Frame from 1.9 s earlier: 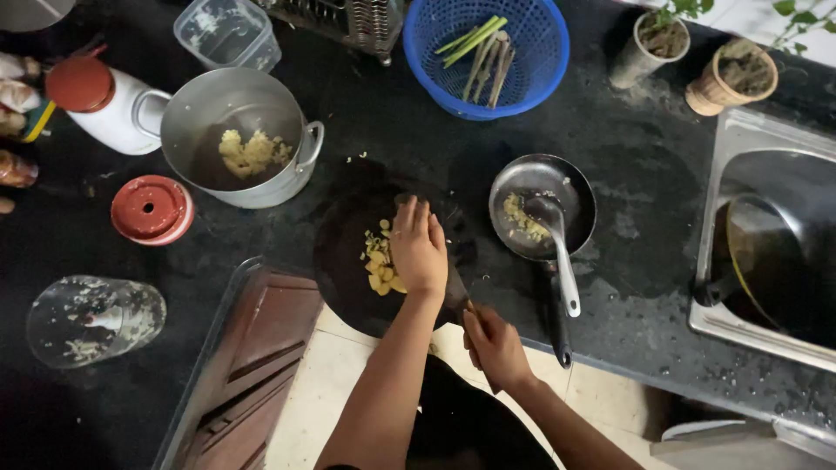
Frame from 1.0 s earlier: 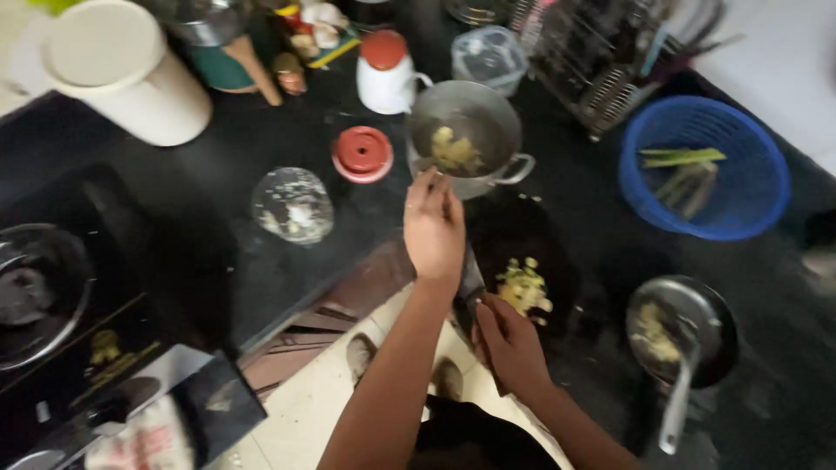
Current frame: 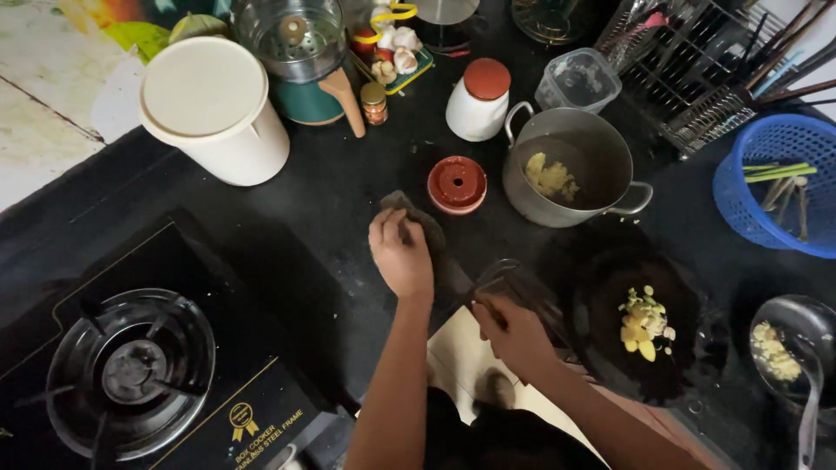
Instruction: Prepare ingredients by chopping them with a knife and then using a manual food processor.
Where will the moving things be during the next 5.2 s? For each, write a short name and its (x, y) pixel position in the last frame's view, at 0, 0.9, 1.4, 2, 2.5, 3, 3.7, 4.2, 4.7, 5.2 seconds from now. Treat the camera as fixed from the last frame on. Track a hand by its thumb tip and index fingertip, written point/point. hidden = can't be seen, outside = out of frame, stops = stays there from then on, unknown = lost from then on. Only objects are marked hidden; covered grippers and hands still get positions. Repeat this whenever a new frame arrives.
cleaver knife with wooden handle: (448, 268) (491, 244) (707, 265) (729, 312) (722, 316) (708, 338) (616, 287) (483, 258) (503, 233) (504, 239)
pile of sliced ginger and lemongrass: (644, 324) (644, 324) (644, 324) (644, 324) (646, 287) (649, 282) (534, 222) (405, 212) (411, 238) (411, 238)
left hand: (404, 220)/(404, 210) (395, 247)/(384, 224) (422, 233)/(417, 230) (639, 308)/(627, 262) (669, 310)/(649, 252) (673, 275)/(656, 254) (554, 210)/(543, 193) (412, 195)/(401, 191) (381, 214)/(384, 199) (418, 251)/(399, 222)
right hand: (480, 307)/(477, 313) (510, 299)/(501, 290) (669, 341)/(673, 326) (707, 379)/(710, 358) (687, 385)/(689, 360) (653, 379)/(656, 355) (569, 330)/(572, 294) (471, 294)/(464, 263) (512, 290)/(506, 263) (513, 292)/(509, 267)

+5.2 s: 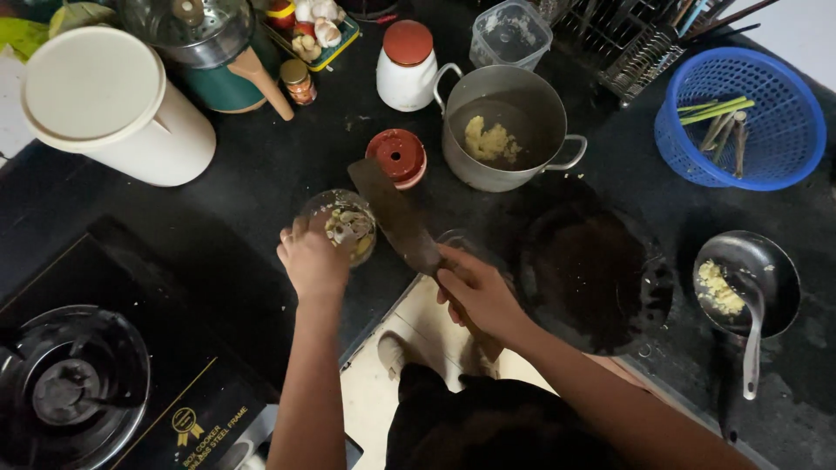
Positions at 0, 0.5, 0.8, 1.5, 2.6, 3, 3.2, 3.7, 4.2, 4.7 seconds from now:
cleaver knife with wooden handle: (401, 228) (497, 216) (618, 249) (615, 216) stops
clear chopper bowl: (341, 227) (341, 227) (341, 227) (341, 227) (331, 240) (331, 228) (347, 225) hidden hidden hidden
red chopper lid: (396, 158) (396, 158) (396, 158) (396, 158) (365, 153) (317, 210) (329, 211) (348, 213) (349, 213) (343, 203)
left hand: (355, 242)/(331, 214) (425, 225)/(426, 221) (462, 235)/(466, 224) (320, 262)/(303, 251) (322, 268)/(287, 247) (369, 228)/(280, 179) (379, 231)/(297, 179) (389, 239)/(322, 186) (394, 242)/(322, 184) (391, 225)/(310, 176)
right hand: (443, 276)/(442, 250) (522, 277)/(519, 262) (594, 300)/(619, 286) (496, 247)/(500, 244) (382, 151)/(388, 147) (347, 202)/(355, 215) (372, 196)/(373, 204) (390, 189)/(386, 192) (373, 166)/(375, 163) (405, 71)/(404, 18)

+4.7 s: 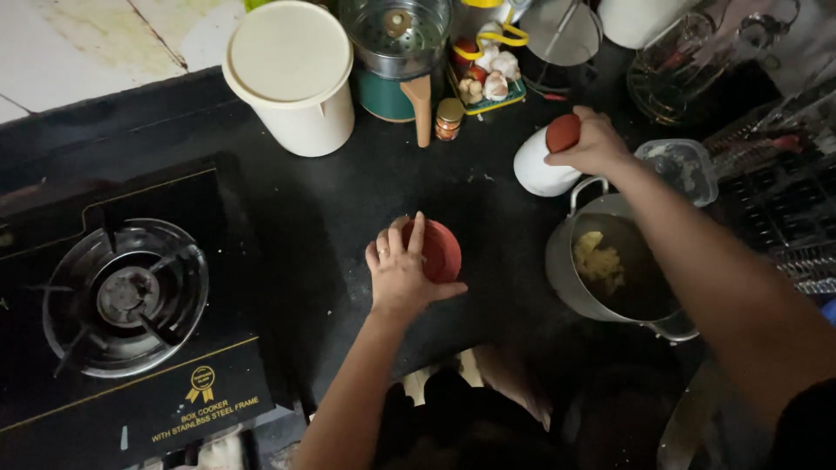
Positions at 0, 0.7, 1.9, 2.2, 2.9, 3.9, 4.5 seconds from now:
red chopper lid: (434, 252) (421, 233) hidden hidden hidden hidden (421, 231)
white chopper top with red button: (549, 157) (461, 199) (437, 210) (438, 218) (446, 214) (438, 211) (444, 206)
left hand: (464, 293)/(417, 212) (443, 253)/(400, 217) (434, 265)/(405, 224) (427, 273)/(406, 222) (449, 253)/(403, 205) (461, 252)/(406, 201) (468, 253)/(409, 195)
right hand: (545, 160)/(569, 115) (467, 213)/(474, 138) (449, 232)/(434, 164) (401, 189)/(408, 165) (418, 193)/(424, 187) (446, 237)/(424, 182) (457, 234)/(438, 174)

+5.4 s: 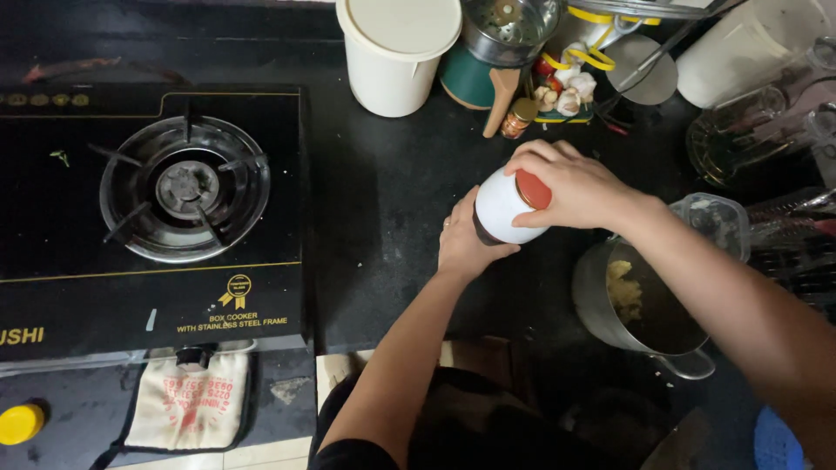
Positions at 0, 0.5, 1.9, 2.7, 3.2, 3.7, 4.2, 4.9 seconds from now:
white chopper top with red button: (512, 204) (514, 209) (533, 212) (538, 205) (534, 212) stops
left hand: (517, 250)/(476, 186) (513, 256)/(481, 188) (563, 248)/(515, 169) (563, 241)/(525, 165) (562, 237)/(532, 171) (564, 237)/(535, 169) (557, 239)/(531, 168) (554, 240)/(528, 167)
right hand: (516, 228)/(513, 174) (507, 228)/(511, 175) (497, 169)/(508, 166) (509, 148)/(515, 149) (500, 160)/(508, 154) (499, 155)/(507, 149) stops

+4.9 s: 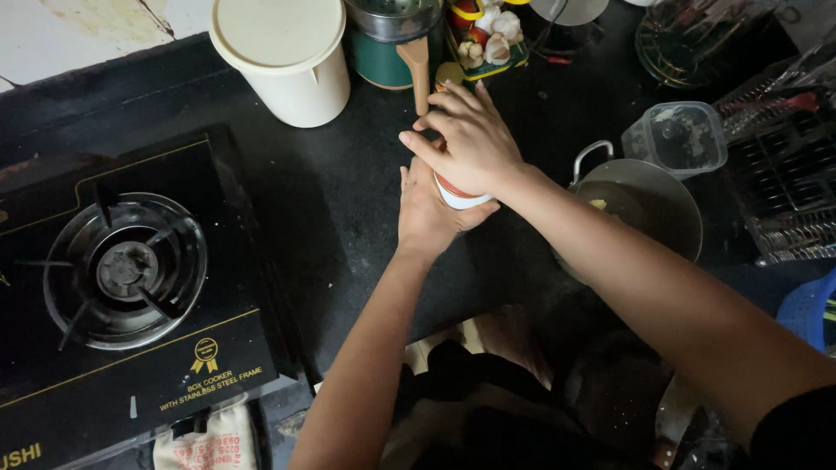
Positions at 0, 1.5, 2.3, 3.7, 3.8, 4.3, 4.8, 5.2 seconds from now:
right hand: (407, 140)/(424, 131) (405, 139)/(422, 129) (403, 125)/(426, 129) (402, 126)/(425, 132) (401, 126)/(427, 130) (401, 125)/(424, 131) (397, 126)/(426, 133) (392, 118)/(416, 119)

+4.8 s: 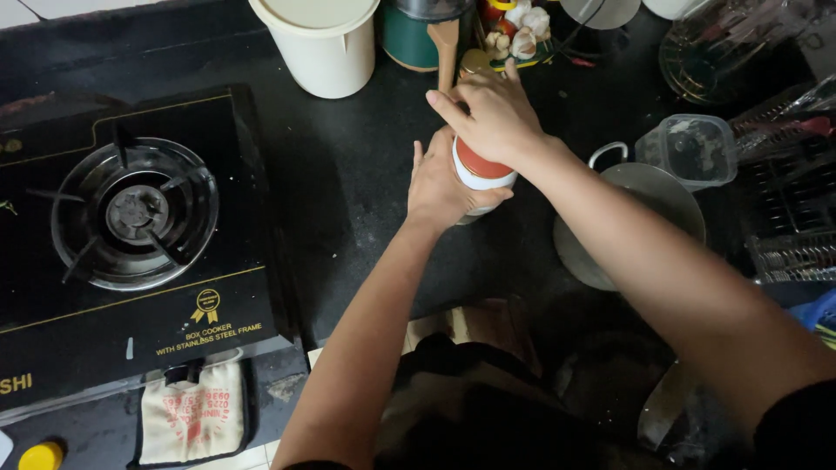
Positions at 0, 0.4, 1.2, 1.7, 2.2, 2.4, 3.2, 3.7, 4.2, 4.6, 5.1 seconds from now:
right hand: (432, 96)/(457, 110) (429, 87)/(451, 93) (432, 96)/(454, 113) (430, 93)/(456, 110) (429, 94)/(454, 110) (430, 93)/(451, 105) (435, 88)/(456, 111) (428, 92)/(454, 111) (430, 94)/(455, 112) (433, 91)/(454, 111) (437, 71)/(454, 87)

